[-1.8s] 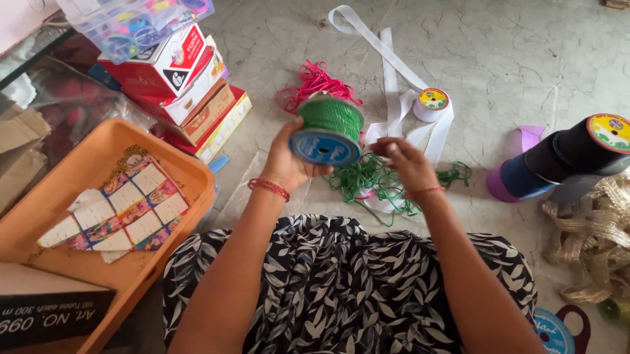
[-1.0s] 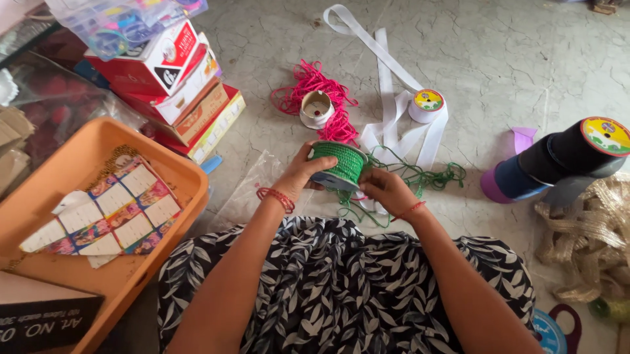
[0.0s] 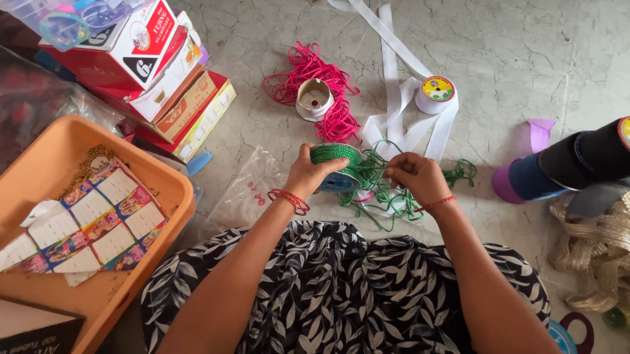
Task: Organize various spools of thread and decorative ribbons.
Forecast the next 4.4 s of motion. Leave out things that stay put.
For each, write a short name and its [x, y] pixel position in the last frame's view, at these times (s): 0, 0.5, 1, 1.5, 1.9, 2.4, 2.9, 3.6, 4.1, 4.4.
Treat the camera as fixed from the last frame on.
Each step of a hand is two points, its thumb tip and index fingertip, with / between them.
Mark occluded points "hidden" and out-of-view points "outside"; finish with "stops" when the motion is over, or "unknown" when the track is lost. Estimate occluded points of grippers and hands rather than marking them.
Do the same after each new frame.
spool of green cord: [336, 167] [340, 165] [359, 184] [393, 165] [395, 166] [383, 161] [394, 154] stops
left hand: [344, 161]/[318, 149] [352, 165]/[322, 148] [360, 208]/[354, 150] [381, 185]/[369, 161] [377, 186]/[374, 165] [362, 172]/[356, 169] [362, 163]/[359, 153] [365, 158]/[362, 160] [363, 160]/[356, 167] [375, 169]/[367, 174]
right hand: [390, 171]/[389, 167] [373, 173]/[371, 166] [361, 220]/[358, 150] [390, 165]/[416, 154] [416, 155]/[416, 162] [398, 153]/[406, 151] [400, 154]/[427, 146] [401, 152]/[428, 145] [400, 153]/[427, 144] [405, 150]/[426, 146]

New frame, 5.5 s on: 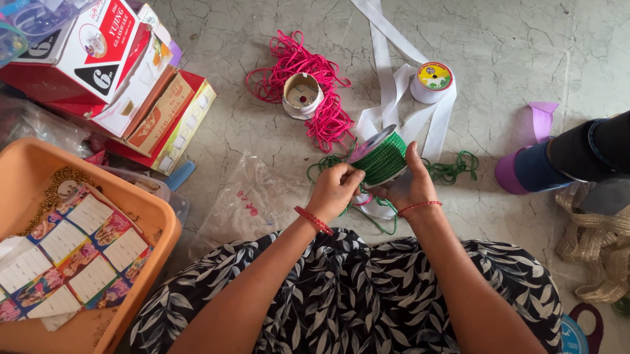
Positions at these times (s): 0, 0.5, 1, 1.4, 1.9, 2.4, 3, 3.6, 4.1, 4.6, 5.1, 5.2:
spool of green cord: [380, 157] [380, 160] [375, 169] [376, 170] [445, 143] [401, 153] [380, 162] stops
left hand: [362, 173]/[360, 180] [361, 174]/[355, 176] [358, 175]/[350, 174] [354, 174]/[347, 170] [266, 143]/[280, 140] [295, 145]/[293, 134] [357, 165]/[352, 163] [346, 163]/[355, 167] [358, 179]/[347, 173] [351, 168]/[347, 166] [347, 176]/[345, 177] [343, 175]/[342, 180]
right hand: [417, 144]/[385, 145] [421, 143]/[378, 148] [380, 172]/[390, 150] [391, 162]/[394, 151] [472, 135]/[458, 134] [425, 145]/[409, 145] [390, 161]/[395, 143] [382, 165]/[400, 143] [374, 171]/[411, 143] [380, 165]/[398, 148] [384, 165]/[398, 148] [396, 155]/[398, 148]

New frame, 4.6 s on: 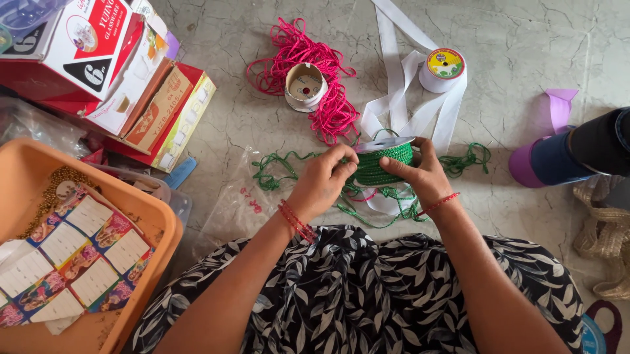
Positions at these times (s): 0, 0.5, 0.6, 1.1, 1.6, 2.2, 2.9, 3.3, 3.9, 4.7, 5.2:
spool of green cord: [382, 161] [382, 161] [386, 161] [390, 169] [389, 176] [391, 176] [369, 169] [369, 173] [375, 171] [388, 156] [392, 155]
left hand: [355, 166]/[351, 163] [352, 174]/[349, 174] [347, 172]/[346, 177] [354, 171]/[347, 193] [363, 191]/[358, 202] [353, 179]/[349, 190] [353, 171]/[345, 171] [356, 177]/[345, 178] [351, 175]/[346, 190] [349, 167]/[342, 161] [344, 164]/[340, 158]
right hand: [386, 162]/[404, 143] [389, 161]/[404, 142] [402, 150]/[404, 142] [428, 156]/[392, 154] [428, 160]/[392, 156] [434, 162]/[393, 153] [404, 157]/[388, 158] [379, 168]/[376, 162] [404, 162]/[380, 161] [418, 147]/[397, 145] [424, 146]/[401, 144]

